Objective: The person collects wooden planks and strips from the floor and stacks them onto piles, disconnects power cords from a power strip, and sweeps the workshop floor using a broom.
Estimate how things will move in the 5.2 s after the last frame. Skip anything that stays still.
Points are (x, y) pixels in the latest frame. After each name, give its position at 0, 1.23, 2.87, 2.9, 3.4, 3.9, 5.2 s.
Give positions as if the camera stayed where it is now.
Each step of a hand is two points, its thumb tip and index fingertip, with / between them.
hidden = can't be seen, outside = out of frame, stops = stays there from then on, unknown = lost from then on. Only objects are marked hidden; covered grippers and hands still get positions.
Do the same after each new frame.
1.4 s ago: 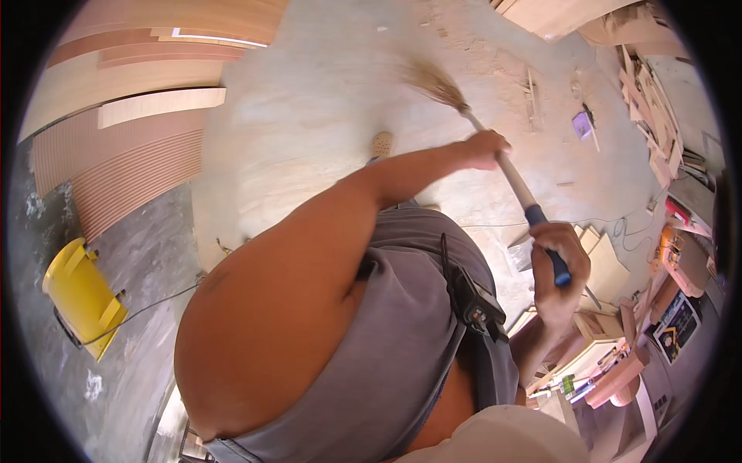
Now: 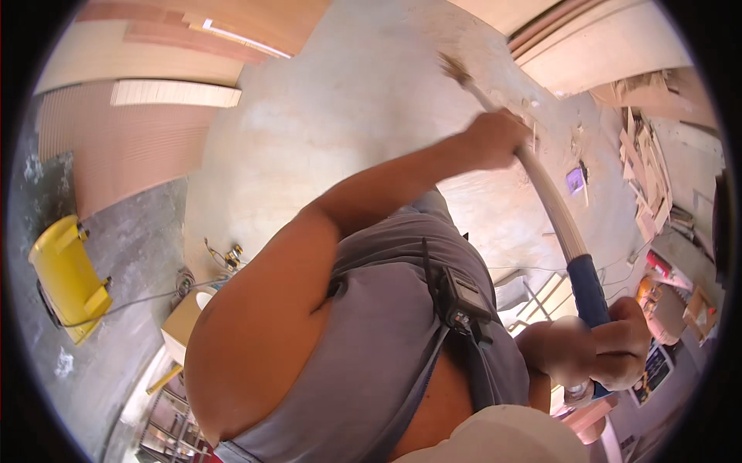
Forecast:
broom with blue-gripped handle: (533, 170) (595, 57) outside outside hidden outside outside
left hand: (505, 146)/(514, 143) (554, 65)/(570, 67) outside outside outside outside outside
right hand: (579, 333)/(583, 341) (711, 218)/(692, 221) unknown

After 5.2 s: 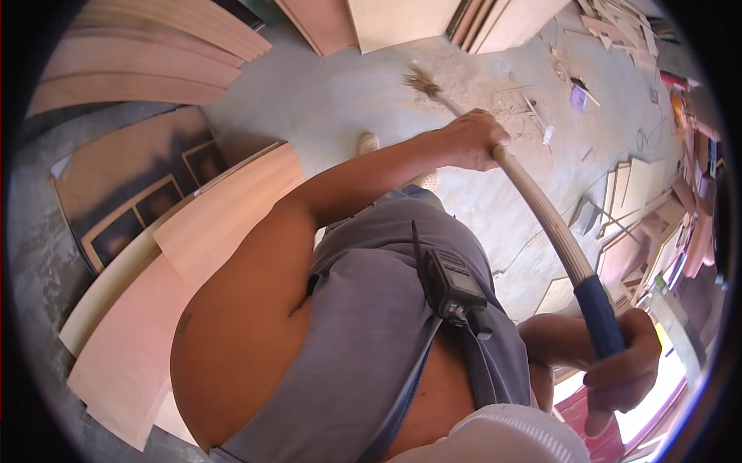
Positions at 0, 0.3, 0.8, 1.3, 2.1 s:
broom with blue-gripped handle: (511, 169) (499, 145) (542, 169) (552, 179) (542, 189)
left hand: (507, 162)/(489, 152) (490, 132)/(479, 126) (513, 143)/(513, 138) (517, 145)/(519, 142) (515, 167)/(511, 162)
right hand: (585, 425)/(596, 381) (546, 288)/(558, 282) (577, 269)/(579, 274) (586, 263)/(587, 266) (588, 264)/(587, 268)

